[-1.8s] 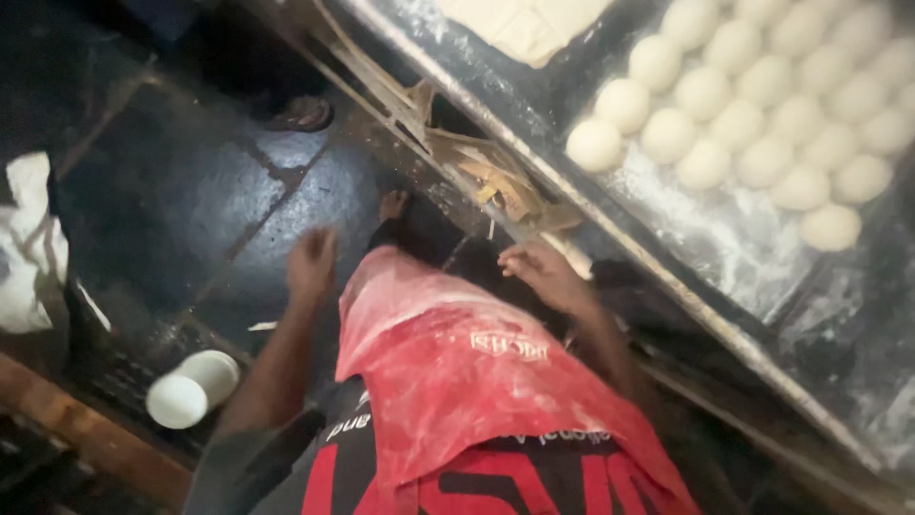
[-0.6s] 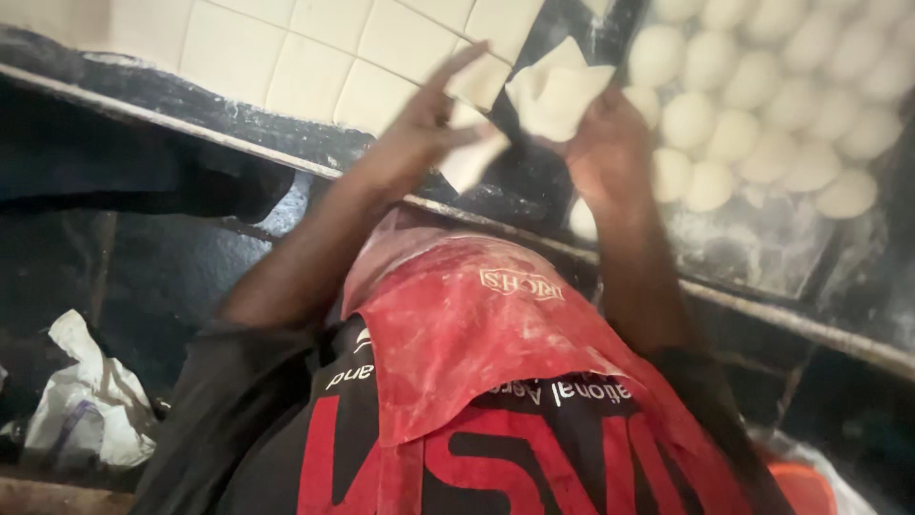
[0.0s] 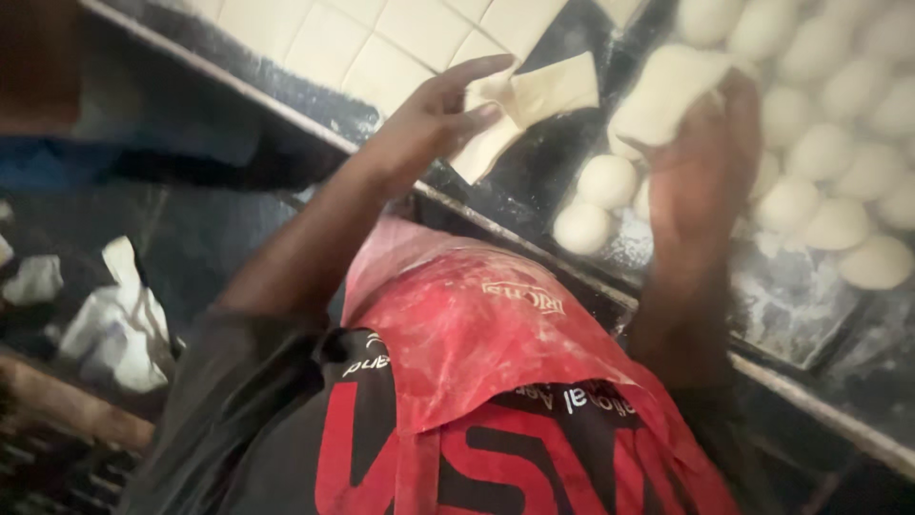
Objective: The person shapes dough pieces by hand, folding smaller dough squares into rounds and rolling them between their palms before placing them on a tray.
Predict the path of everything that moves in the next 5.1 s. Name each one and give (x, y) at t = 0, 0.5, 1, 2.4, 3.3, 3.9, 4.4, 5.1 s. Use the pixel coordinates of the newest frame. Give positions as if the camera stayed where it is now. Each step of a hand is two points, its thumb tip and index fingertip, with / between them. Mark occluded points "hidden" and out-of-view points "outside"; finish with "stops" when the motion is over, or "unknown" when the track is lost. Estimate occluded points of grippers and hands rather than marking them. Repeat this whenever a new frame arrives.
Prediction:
dough piece shaped into a ball: (669, 94) (552, 103) (527, 79) (549, 52) (522, 59) (427, 122) (498, 99) (534, 35)
small dough square: (486, 140) hidden hidden hidden hidden (539, 138) stops
small dough scrap: hidden hidden hidden (600, 44) (600, 44) (561, 58) (570, 38) (585, 2)
left hand: (493, 115)/(509, 75) (563, 84)/(574, 65) (556, 38)/(541, 66) (566, 60)/(547, 32) (483, 18)/(530, 29) (423, 47)/(439, 84) (523, 51)/(497, 78) (562, 30)/(548, 18)
right hand: (710, 106)/(716, 72) (546, 150)/(555, 127) (533, 164)/(554, 123) (597, 73)/(564, 59) (484, 77)/(521, 16) (547, 75)/(576, 46) (524, 120)/(529, 111) (603, 73)/(574, 46)

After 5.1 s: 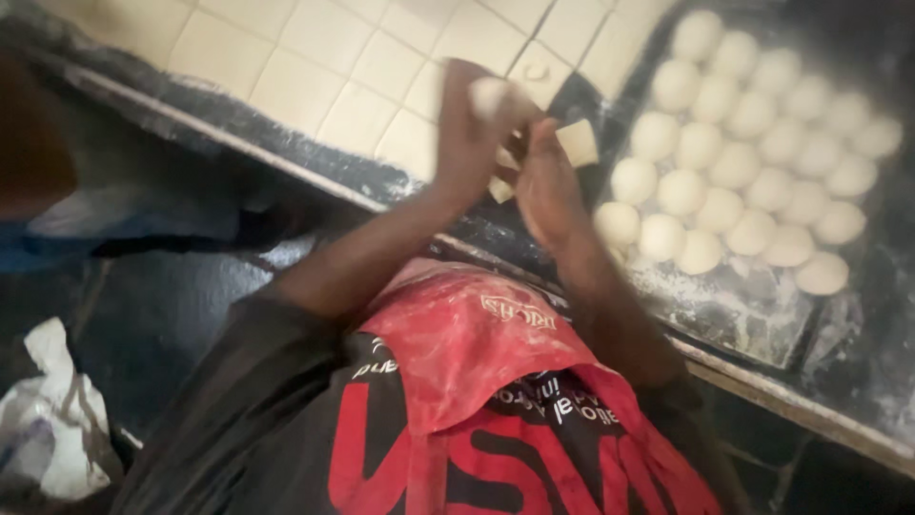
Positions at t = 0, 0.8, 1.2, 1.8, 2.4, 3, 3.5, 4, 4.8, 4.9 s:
dough piece shaped into a ball: (490, 100) (613, 174) (554, 188) (541, 172) (486, 182) (431, 173) (449, 146) (497, 170) (580, 178) (547, 167)
left hand: (514, 95)/(501, 86) (577, 47)/outside (458, 34)/outside (481, 6)/outside (394, 20)/outside (358, 90)/(453, 92) (409, 93)/(466, 102) (510, 134)/(526, 102) (505, 152)/(555, 44) (511, 147)/(582, 32)
right hand: (553, 126)/(525, 105) (565, 244)/(600, 185) (529, 196)/(579, 159) (484, 198)/(530, 166) (431, 208)/(476, 159) (401, 198)/(417, 141) (550, 91)/(554, 72) (515, 132)/(506, 117) (474, 186)/(526, 133) (444, 222)/(484, 170)

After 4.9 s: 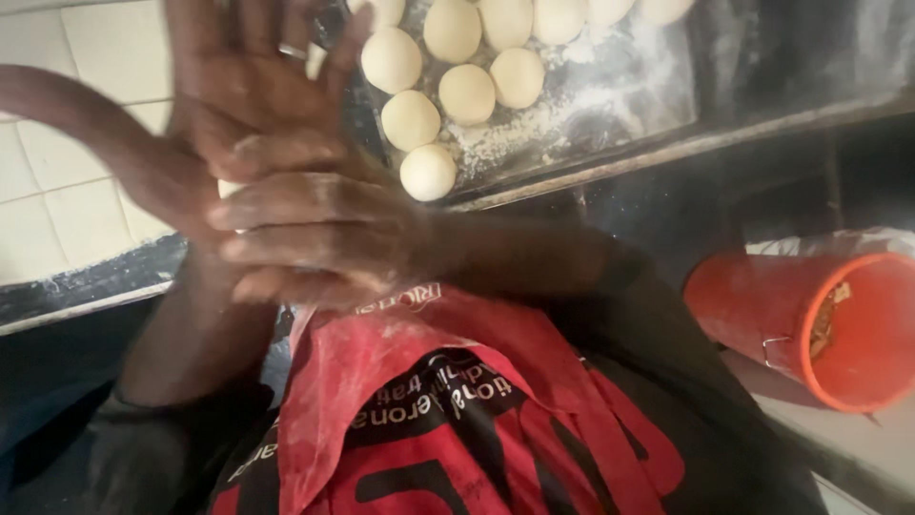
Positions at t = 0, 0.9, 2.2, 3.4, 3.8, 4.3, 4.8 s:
dough piece shaped into a ball: (243, 186) hidden (560, 137) stops
dough piece shaped into a ball: (336, 92) (336, 92) (302, 92) (310, 78) (341, 42) (359, 60) (383, 83)
small dough square: (330, 160) (330, 160) (302, 148) hidden hidden hidden hidden
left hand: (157, 213)/outside (99, 181)/(143, 191) (295, 118)/(271, 97) (334, 73)/(316, 53) (297, 13)/(307, 6) outside outside
right hand: (256, 272)/(227, 203) (574, 80)/(597, 52) (345, 100)/(331, 69) (344, 8)/(317, 58) outside outside outside

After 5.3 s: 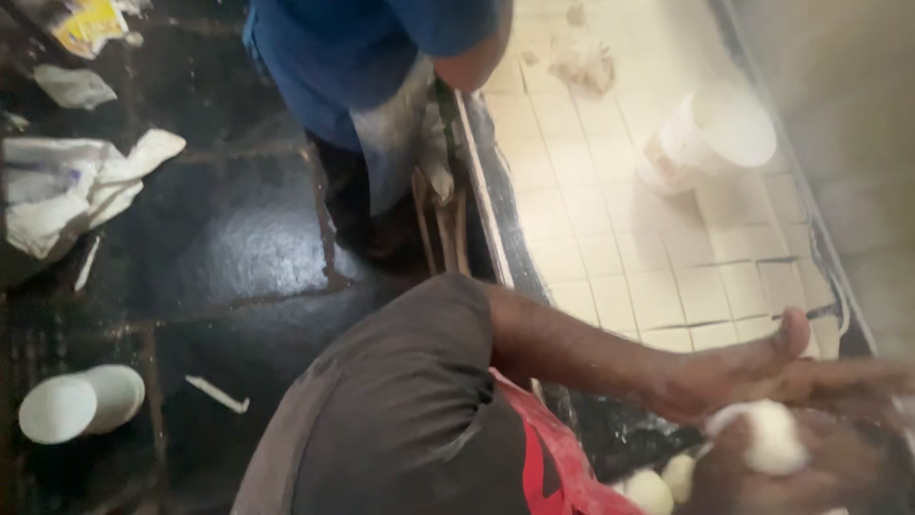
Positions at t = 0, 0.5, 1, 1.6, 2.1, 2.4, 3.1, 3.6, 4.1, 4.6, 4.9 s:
dough piece shaped into a ball: (766, 435) (786, 472) (667, 355) (537, 255) (600, 286) (599, 334) (601, 281) (558, 346) (517, 353) (561, 317) (563, 339)
small dough square: (609, 297) (609, 297) (609, 297) (609, 297) (603, 329) (599, 330) (589, 335) stops
small dough strip: hidden hidden hidden hidden hidden hidden (645, 359) (604, 351) (554, 392) (592, 316) (600, 332)
left hand: (789, 341)/(887, 392) (813, 428)/(881, 427) (684, 301)/(762, 305) (539, 213)/(552, 234) (594, 260)/(609, 266) (614, 341)/(616, 333) (601, 242)/(621, 263) (603, 353)/(615, 345) (550, 386)/(540, 385) (598, 291)/(596, 321) (605, 321)/(597, 341)
right hand: (780, 411)/(830, 427) (720, 393)/(779, 402) (655, 332)/(711, 328) (549, 350)/(587, 353) (538, 351)/(568, 344) (534, 359)/(556, 351) (635, 371)/(658, 370) (599, 352)/(612, 341) (567, 410)/(574, 399) (697, 436)/(722, 433) (590, 339)/(591, 338)

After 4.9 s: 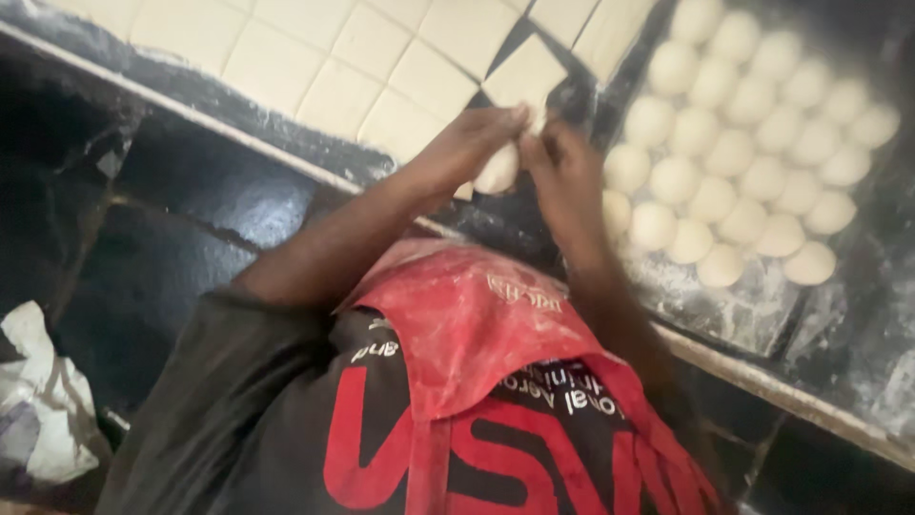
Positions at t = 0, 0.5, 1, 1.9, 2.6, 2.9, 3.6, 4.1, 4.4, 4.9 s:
dough piece shaped into a ball: (496, 169) (524, 133) (579, 116) (768, 289) (741, 279) (608, 250) (767, 283) (757, 293) stops
small dough square: (463, 190) (463, 190) (463, 190) (463, 190) (463, 190) (463, 190) (463, 190) (463, 190) (482, 186) (553, 165)
small dough strip: (535, 120) hidden hidden (609, 153) stops
left hand: (520, 115)/(537, 134) (518, 92)/(537, 95) (601, 119)/(602, 61) (738, 94)/outside (728, 125)/(908, 62) (603, 127)/(645, 148) (486, 122)/(482, 143) (450, 110)/(454, 126) (462, 205)/(483, 158) (506, 178)/(504, 160)
right hand: (529, 139)/(533, 132) (534, 149)/(538, 130) (541, 125)/(575, 74) (701, 206)/(792, 142) (696, 212)/(825, 167) (574, 259)/(612, 214) (713, 308)/(755, 315) (710, 307)/(743, 312) (774, 303)/(794, 299) (550, 170)/(569, 134)

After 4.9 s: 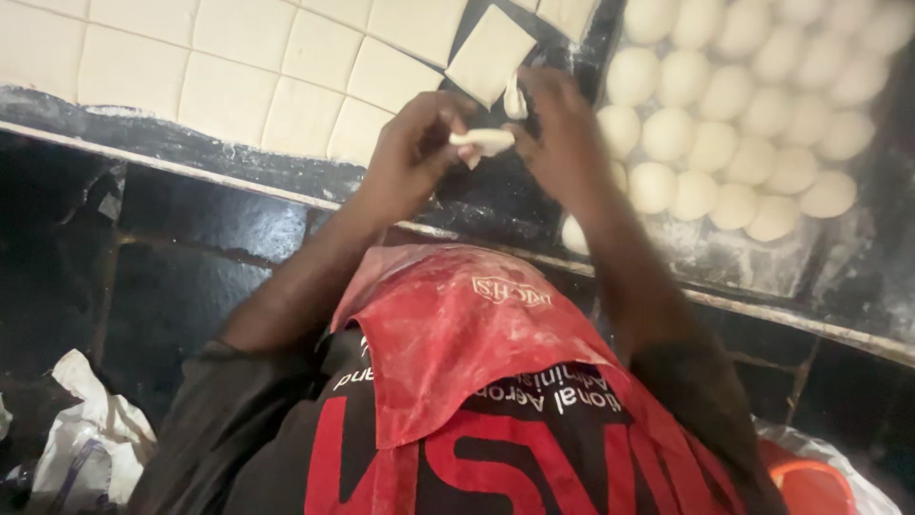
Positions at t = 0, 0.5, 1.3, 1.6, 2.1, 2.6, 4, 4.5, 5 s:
dough piece shaped into a ball: (490, 54) (499, 57) (498, 110) (460, 51) (487, 73) (366, 119) (455, 28) (591, 54) (537, 133)
small dough square: (482, 142) (421, 91) hidden hidden hidden hidden hidden hidden hidden
left hand: (465, 150)/(458, 131) (409, 84)/(405, 64) (520, 60)/(508, 65) outside (497, 44)/(487, 47) (370, 81)/(362, 88) outside (643, 38)/outside outside
right hand: (518, 126)/(528, 81) (478, 124)/(492, 62) (548, 88)/(555, 83) (484, 115)/(478, 72) (543, 12)/(516, 31) outside (512, 33)/(503, 13) (668, 29)/(625, 33) outside

